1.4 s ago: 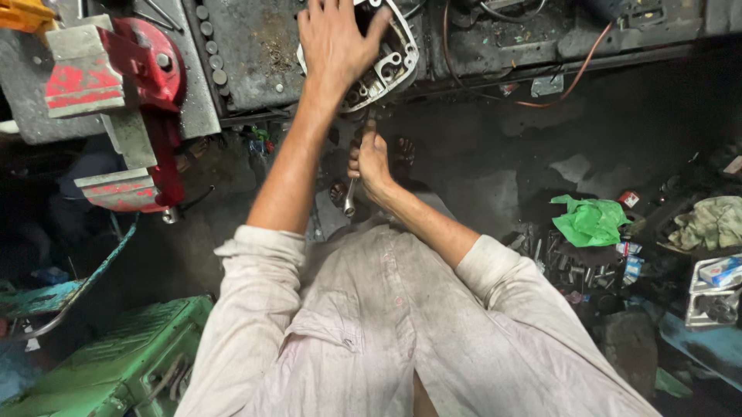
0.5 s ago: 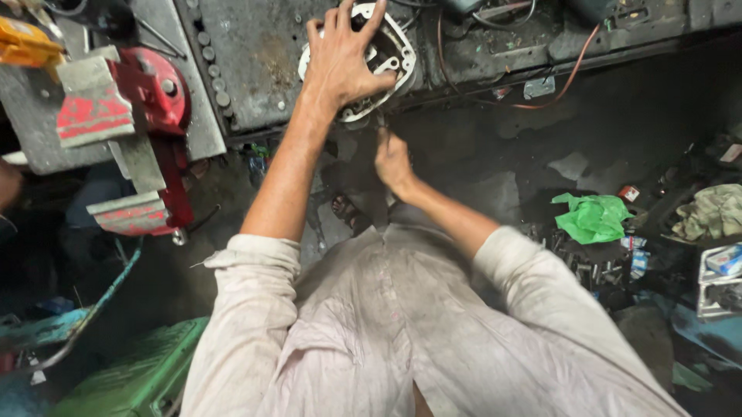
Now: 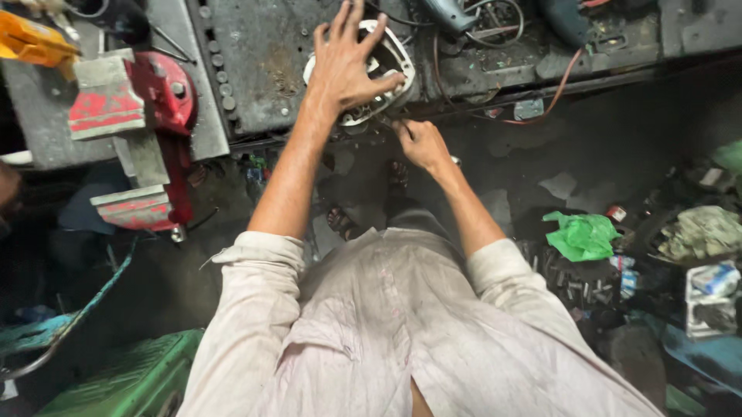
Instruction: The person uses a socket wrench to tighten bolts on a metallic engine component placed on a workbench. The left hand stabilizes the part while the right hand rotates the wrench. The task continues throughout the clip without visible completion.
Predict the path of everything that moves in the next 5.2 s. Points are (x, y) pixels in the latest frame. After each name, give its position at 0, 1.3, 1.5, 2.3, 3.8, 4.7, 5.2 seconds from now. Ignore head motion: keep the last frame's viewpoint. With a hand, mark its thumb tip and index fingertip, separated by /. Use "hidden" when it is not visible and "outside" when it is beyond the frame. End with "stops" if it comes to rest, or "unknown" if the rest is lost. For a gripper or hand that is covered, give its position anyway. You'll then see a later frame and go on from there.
metal socket wrench: (420, 141) (366, 176) (381, 173) (408, 153) (366, 175) (371, 167) (372, 172)
left hand: (404, 85)/(387, 12) (401, 104)/(396, 42) (398, 105)/(398, 36) (395, 102)/(399, 33) (390, 106)/(369, 41) (375, 110)/(374, 46) (380, 108)/(373, 46)
right hand: (397, 126)/(397, 125) (378, 139)/(365, 156) (381, 138)/(369, 156) (386, 126)/(386, 132) (376, 134)/(364, 153) (375, 132)/(362, 151) (377, 131)/(368, 152)

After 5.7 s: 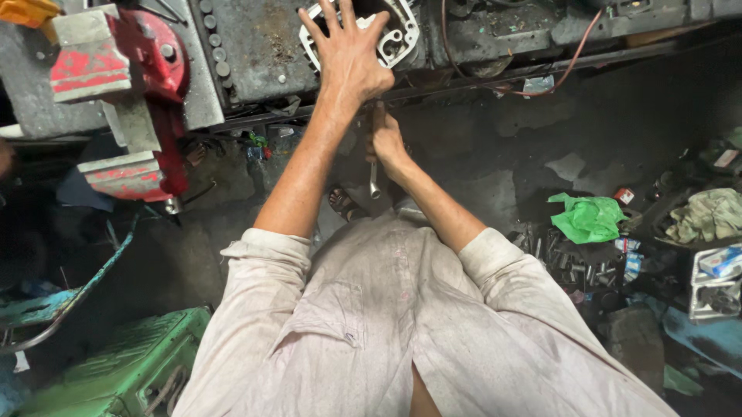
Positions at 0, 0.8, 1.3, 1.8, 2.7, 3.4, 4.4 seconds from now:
metal socket wrench: (376, 148) (430, 105) (404, 137) (366, 152) (395, 135) (404, 139) (425, 117)
left hand: (371, 74)/(380, 12) (370, 75)/(380, 34) (373, 73)/(379, 35) (378, 74)/(386, 31) (374, 72)/(379, 35) (381, 76)/(387, 37) (381, 73)/(390, 38)
right hand: (381, 102)/(369, 126) (400, 95)/(400, 97) (389, 102)/(387, 120) (380, 99)/(365, 123) (383, 89)/(378, 115) (391, 102)/(388, 121) (399, 100)/(399, 102)

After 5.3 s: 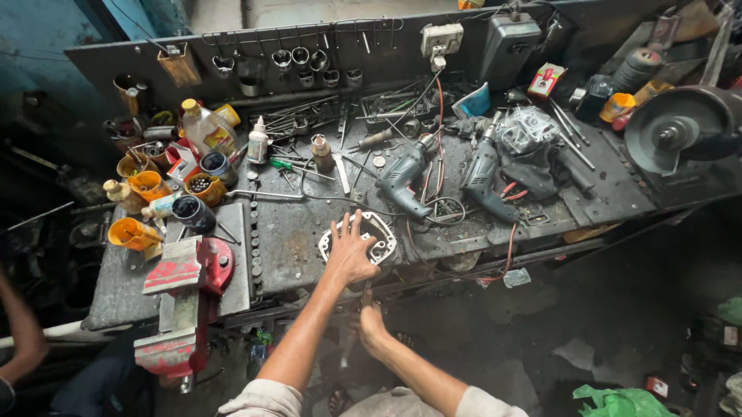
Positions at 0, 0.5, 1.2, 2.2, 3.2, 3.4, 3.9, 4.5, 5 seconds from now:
metal socket wrench: (357, 324) (368, 331) (411, 300) (357, 334) (372, 333) (359, 335) (364, 329) (353, 328) (410, 300)
right hand: (369, 286)/(355, 302) (373, 291)/(357, 299) (388, 291)/(388, 292) (371, 294)/(360, 316) (377, 296)/(371, 315) (371, 291)/(360, 311) (373, 293)/(361, 312) (370, 290)/(356, 312) (386, 282)/(392, 290)

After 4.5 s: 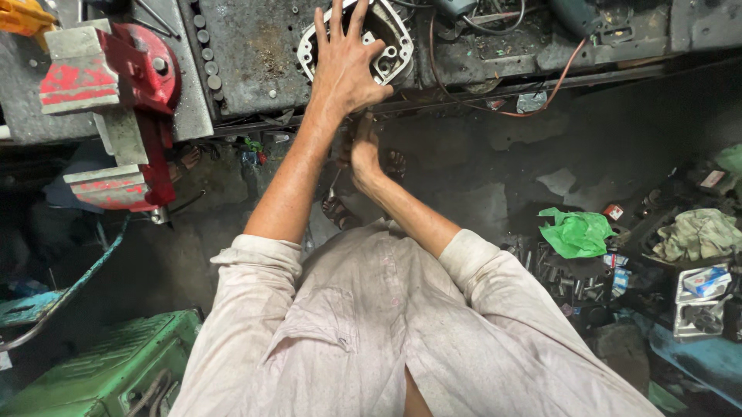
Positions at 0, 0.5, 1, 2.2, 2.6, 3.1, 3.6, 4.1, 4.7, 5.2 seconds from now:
metal socket wrench: (347, 155) (417, 129) (360, 158) (438, 120) (360, 161) (386, 152) (430, 123) (368, 158) (384, 152) (411, 143)
left hand: (382, 89)/(378, 58) (377, 92)/(379, 55) (378, 91)/(386, 56) (385, 96)/(389, 53) (389, 92)/(393, 50) (382, 96)/(389, 53) stops
right hand: (371, 112)/(351, 138) (392, 103)/(396, 113) (377, 111)/(364, 139) (403, 105)/(420, 122) (380, 114)/(366, 140) (382, 108)/(377, 131) (399, 104)/(413, 117) (381, 113)/(372, 140) (379, 111)/(376, 129) (389, 109)/(395, 132)

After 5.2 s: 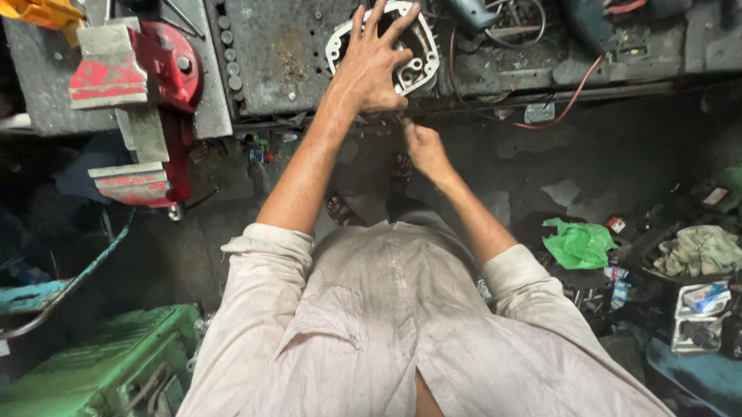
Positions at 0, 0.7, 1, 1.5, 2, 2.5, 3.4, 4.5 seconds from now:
metal socket wrench: (423, 151) (362, 159) (394, 157) (430, 140) (379, 169) (430, 135) (388, 159) (364, 159)
left hand: (397, 107)/(406, 66) (400, 104)/(409, 61) (397, 101)/(405, 57) (396, 106)/(407, 58) (397, 103)/(407, 54) (394, 103)/(406, 56) (394, 99)/(397, 60) (396, 94)/(399, 51)
right hand: (403, 116)/(408, 139) (388, 118)/(366, 133) (395, 115)/(388, 133) (406, 114)/(412, 120) (394, 125)/(385, 151) (408, 117)/(411, 120) (395, 117)/(388, 145) (386, 118)/(370, 143)

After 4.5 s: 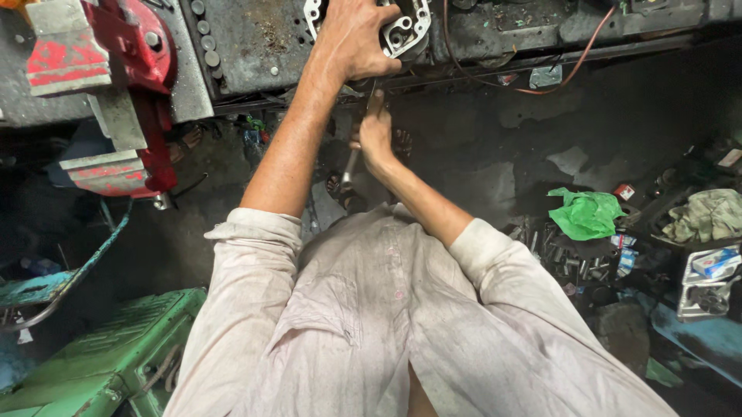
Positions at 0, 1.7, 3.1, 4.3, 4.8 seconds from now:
metal socket wrench: (361, 137) (429, 98) (440, 87) (438, 91) (361, 129)
right hand: (382, 90)/(367, 118) (401, 76)/(408, 82) (411, 73)/(412, 76) (407, 76)/(418, 88) (377, 84)/(361, 109)

